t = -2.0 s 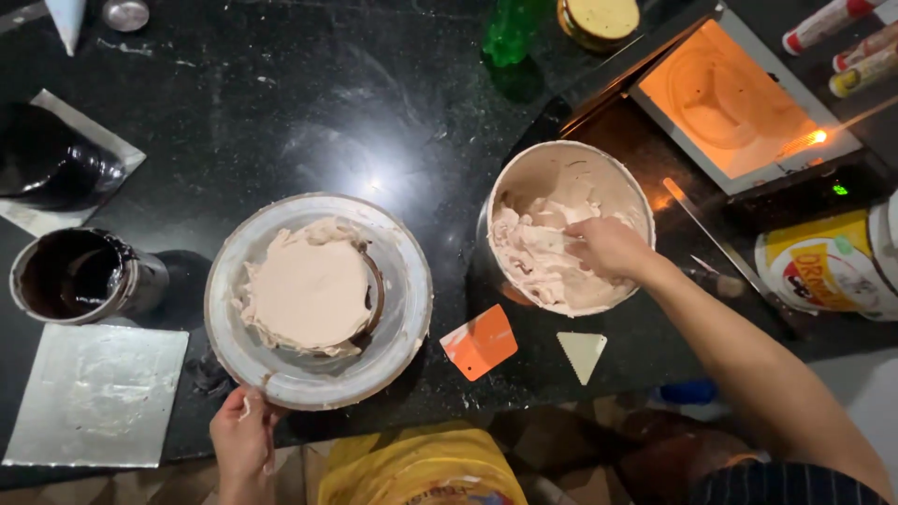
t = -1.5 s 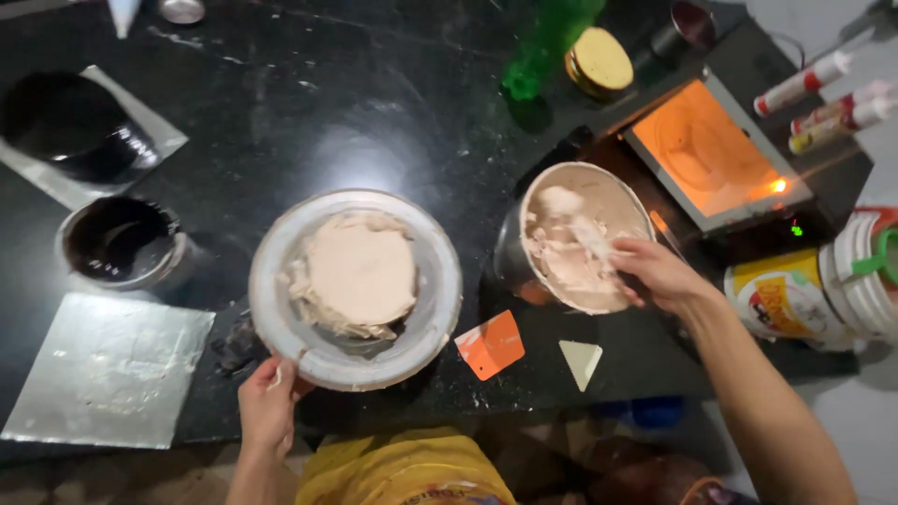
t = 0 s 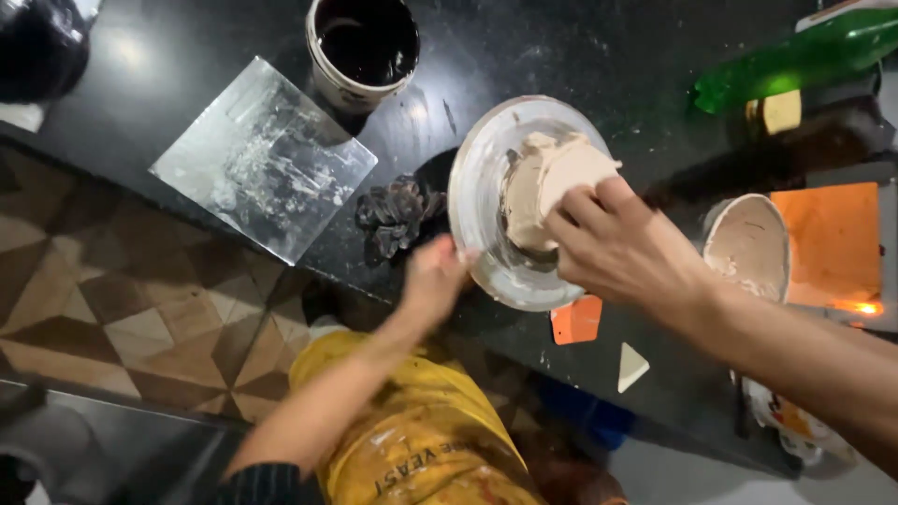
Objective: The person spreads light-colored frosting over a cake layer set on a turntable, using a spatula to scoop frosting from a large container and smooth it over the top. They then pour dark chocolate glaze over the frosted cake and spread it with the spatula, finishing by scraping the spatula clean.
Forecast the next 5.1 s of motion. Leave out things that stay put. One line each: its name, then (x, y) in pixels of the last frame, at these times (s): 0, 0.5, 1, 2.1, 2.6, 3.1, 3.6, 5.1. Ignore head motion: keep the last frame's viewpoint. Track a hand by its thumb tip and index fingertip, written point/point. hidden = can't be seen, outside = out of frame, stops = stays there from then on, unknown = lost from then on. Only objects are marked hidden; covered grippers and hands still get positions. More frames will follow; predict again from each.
round silver cake turntable: (532, 202) (528, 209) (508, 209) (561, 215) (551, 210) (558, 211) (546, 210) (529, 201)
round frosted cake: (560, 192) (557, 214) (528, 206) (590, 211) (574, 199) (584, 208) (573, 204) (555, 187)
long black-handled icing spatula: (617, 205) (631, 182) (851, 333) (697, 220) (631, 182) (645, 231) (632, 210) (605, 200)
left hand: (472, 255)/(474, 256) (457, 255)/(464, 250) (444, 274)/(450, 271) (501, 269)/(506, 278) (510, 284)/(511, 280) (502, 271)/(506, 265) (484, 251)/(486, 247) (484, 270)/(481, 259)
right hand: (586, 248)/(598, 236) (640, 252)/(618, 195) (838, 316)/(830, 320) (680, 263)/(657, 236) (604, 256)/(601, 230) (614, 274)/(624, 261) (598, 268)/(600, 249) (583, 260)/(586, 240)

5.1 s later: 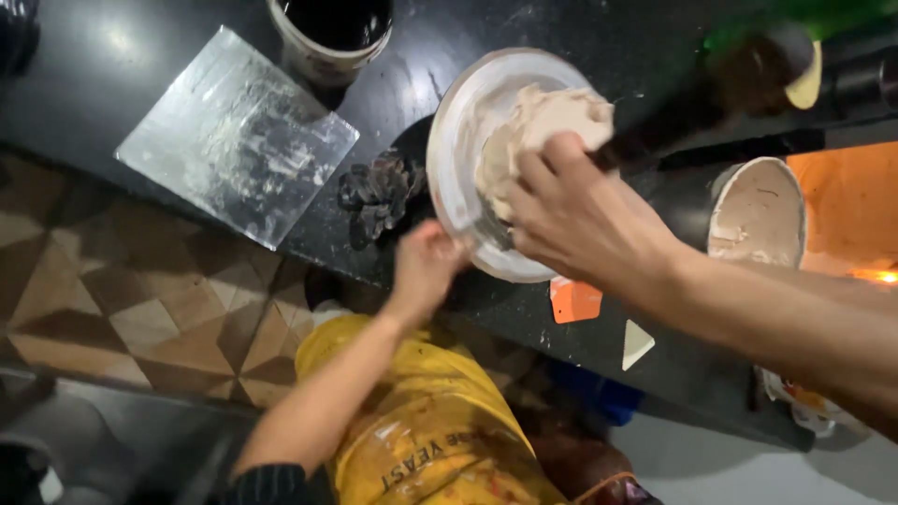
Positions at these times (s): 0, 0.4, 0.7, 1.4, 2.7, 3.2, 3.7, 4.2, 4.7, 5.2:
round frosted cake: (544, 150) (565, 155) (562, 150) (549, 154) (547, 137) (539, 147) (538, 143) (537, 142) (541, 152) (521, 144)
long black-handled icing spatula: (589, 159) (599, 192) (591, 185) (579, 166) (573, 178) (570, 188) (583, 183) (589, 176) (630, 204) (700, 364)
left hand: (465, 236)/(463, 224) (457, 217)/(462, 219) (462, 222)/(467, 215) (471, 232)/(464, 209) (439, 198)/(436, 185) (442, 209)/(437, 198) (410, 187)/(410, 176) (444, 225)/(441, 216) (389, 152)/(397, 148) (441, 220)/(449, 224)
right hand: (562, 223)/(567, 202) (582, 237)/(591, 222) (569, 234)/(579, 211) (568, 231)/(577, 208) (556, 232)/(570, 210) (562, 239)/(566, 212) (565, 230)/(576, 210) (571, 234)/(582, 214) (594, 258)/(599, 243) (675, 401)/(706, 374)

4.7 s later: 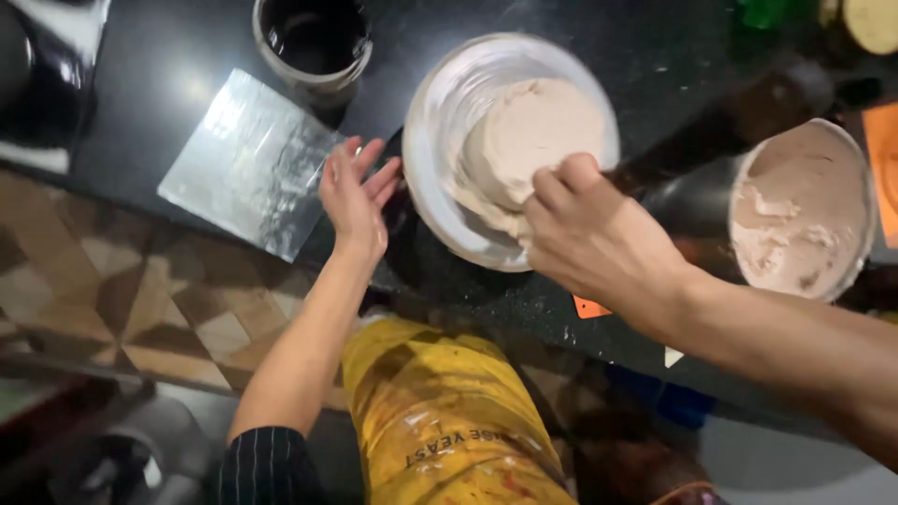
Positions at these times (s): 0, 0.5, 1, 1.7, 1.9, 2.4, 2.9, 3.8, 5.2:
round silver cake turntable: (511, 151) (512, 152) (485, 180) (472, 171) (471, 169) (461, 185) (496, 188) (480, 189) (532, 188)
round frosted cake: (535, 143) (521, 138) (491, 169) (484, 166) (481, 172) (449, 177) (490, 193) (486, 209) (523, 190)
long black-handled icing spatula: (610, 182) (760, 342) (613, 331) (552, 306) (528, 339) (668, 342) (565, 302) (515, 283) (569, 328)
left hand: (385, 172)/(395, 167) (451, 227)/(462, 229) (395, 125)/(397, 134) (403, 256)/(410, 257) (403, 271)/(408, 272) (379, 108)/(379, 123) (536, 360)/(554, 329) (469, 349)/(497, 329) (539, 360)/(586, 327)
right hand: (582, 244)/(586, 227) (735, 386)/(767, 353) (619, 346)/(615, 325) (552, 317)/(561, 303) (544, 349)/(542, 343) (638, 374)/(668, 355) (570, 342)/(579, 302) (513, 332)/(525, 283) (575, 346)/(576, 304)

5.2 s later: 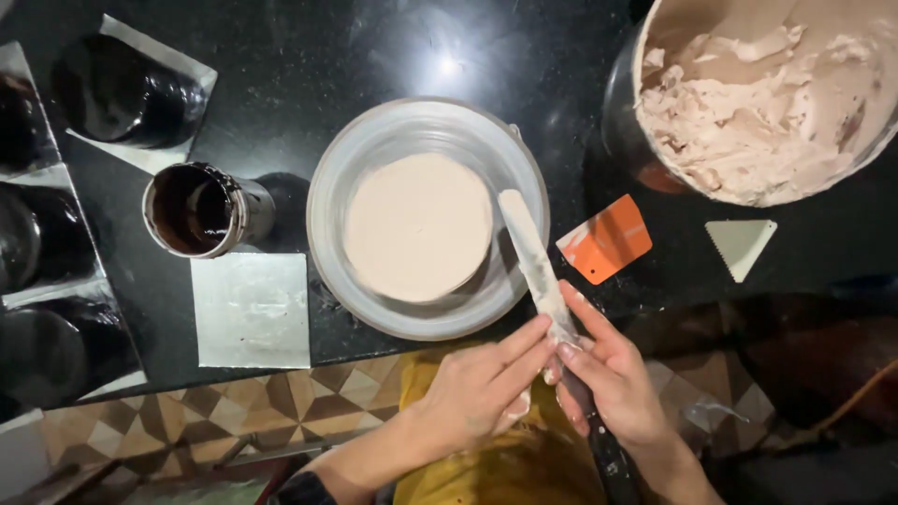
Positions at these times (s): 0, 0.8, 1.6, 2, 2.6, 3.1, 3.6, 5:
round silver cake turntable: (428, 219) (429, 214) (430, 229) (394, 224) (543, 247) (535, 247) (438, 232) (410, 213)
round frosted cake: (418, 229) (429, 234) (418, 237) (368, 230) (518, 252) (507, 258) (409, 240) (394, 201)
long black-handled icing spatula: (561, 325) (549, 315) (647, 292) (666, 344) (542, 362) (509, 361) (608, 337) (583, 271)
left hand: (520, 390)/(548, 342) (502, 374)/(528, 307) (319, 264)/(299, 221) (297, 269)/(313, 268) (565, 495)/(585, 479) (540, 477)/(534, 478) (352, 471)/(364, 423) (367, 348)/(419, 313)
right hand: (567, 348)/(568, 288) (549, 338)/(553, 281) (645, 314)/(646, 280) (678, 336)/(665, 343) (530, 333)/(509, 329) (497, 354)/(465, 351) (635, 331)/(598, 319) (581, 284)/(581, 297)

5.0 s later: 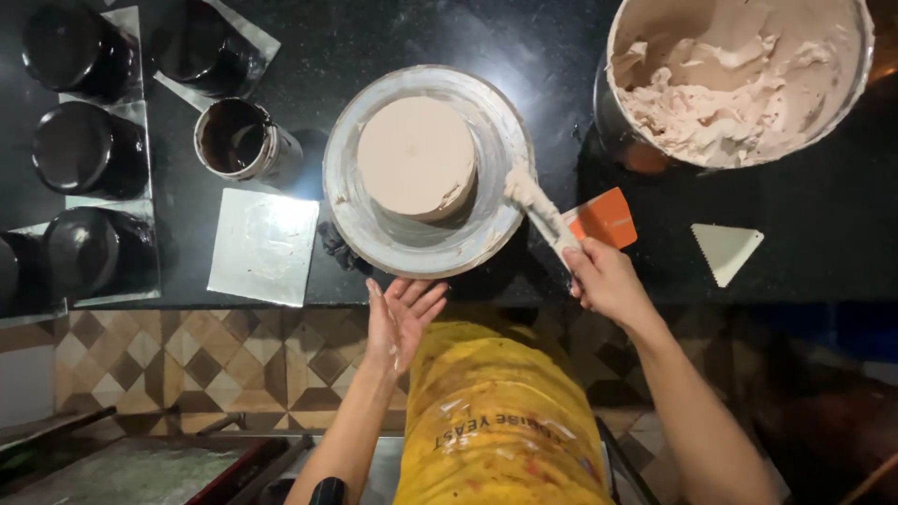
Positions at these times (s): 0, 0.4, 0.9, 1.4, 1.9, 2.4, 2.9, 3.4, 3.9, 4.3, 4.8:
round silver cake turntable: (428, 171) (437, 174) (438, 151) (452, 155) (440, 146) (438, 145) (438, 155) (443, 155) (440, 157) (431, 151) (450, 156)
round frosted cake: (417, 157) (427, 159) (444, 134) (465, 139) (456, 125) (456, 120) (452, 134) (455, 131) (454, 137) (441, 129) (461, 132)
long black-handled icing spatula: (568, 245) (666, 256) (673, 272) (344, 128) (344, 154) (356, 159) (359, 166) (353, 164) (364, 162) (360, 152) (372, 157)
left hand: (365, 279)/(417, 265) (347, 247)/(373, 243) (378, 227)/(395, 229) (440, 241)/(452, 243) (397, 224)/(404, 218) (381, 209)/(387, 203) (386, 222)/(392, 214) (395, 224)/(404, 216) (378, 222)/(388, 218) (381, 226)/(386, 225) (397, 225)/(406, 231)
right hand: (565, 255)/(564, 271) (666, 275)/(659, 249) (673, 276)/(673, 247) (368, 170)/(366, 147) (368, 202)/(372, 176) (382, 206)/(382, 177) (381, 209)/(383, 180) (381, 214)/(382, 185) (387, 213)/(391, 190) (386, 211)/(388, 187) (394, 218)/(398, 194)

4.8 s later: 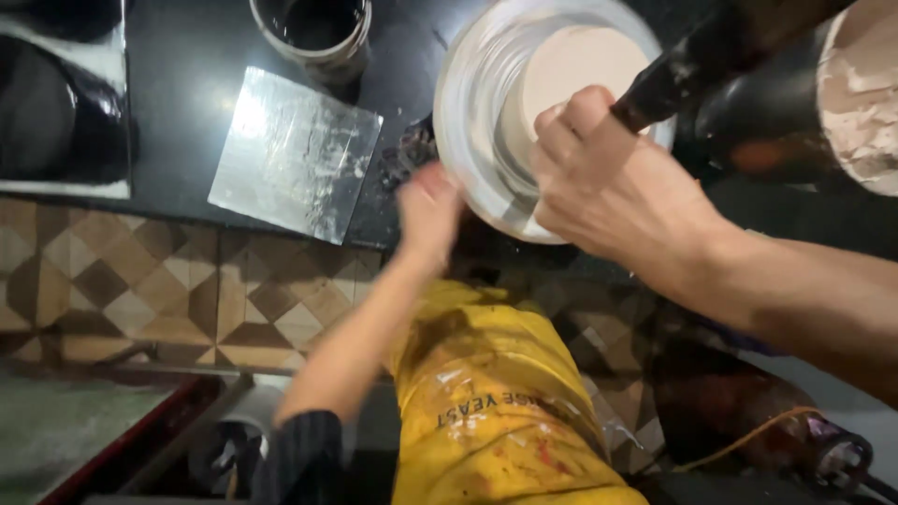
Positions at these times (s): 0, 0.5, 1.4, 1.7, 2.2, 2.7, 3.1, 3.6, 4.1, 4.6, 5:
round silver cake turntable: (553, 116) (538, 108) (573, 119) (579, 111) (572, 118) (508, 149) (534, 136) (557, 132) (631, 126) (508, 134) (510, 145)
round frosted cake: (578, 93) (559, 94) (565, 112) (578, 111) (574, 125) (495, 145) (516, 126) (540, 122) (619, 116) (490, 128) (493, 141)
long black-handled icing spatula: (617, 118) (719, 133) (766, 254) (742, 186) (720, 186) (747, 182) stops
white triangular serrated scraper: (764, 252) (764, 252) (764, 252) (764, 252) (764, 252) (764, 252) (739, 295) (772, 244) (790, 234) (732, 223) (722, 179)
left hand: (468, 183)/(468, 190) (392, 93)/(405, 92) (650, 329)/(666, 301) (669, 294)/(719, 255) (646, 291)/(688, 253) (454, 267)/(461, 279) (494, 276)/(504, 266) (569, 306)/(572, 289) (685, 299)/(699, 271) (447, 228)/(450, 235) (486, 273)/(494, 280)
right hand: (585, 196)/(600, 168) (671, 210)/(661, 181) (709, 280)/(707, 259) (677, 227)/(685, 203) (666, 225)/(674, 203) (710, 289)/(721, 302) (707, 321)/(700, 326) (708, 293)/(714, 277) (674, 281)/(684, 258) (673, 257)/(672, 247) (672, 222)/(671, 212)

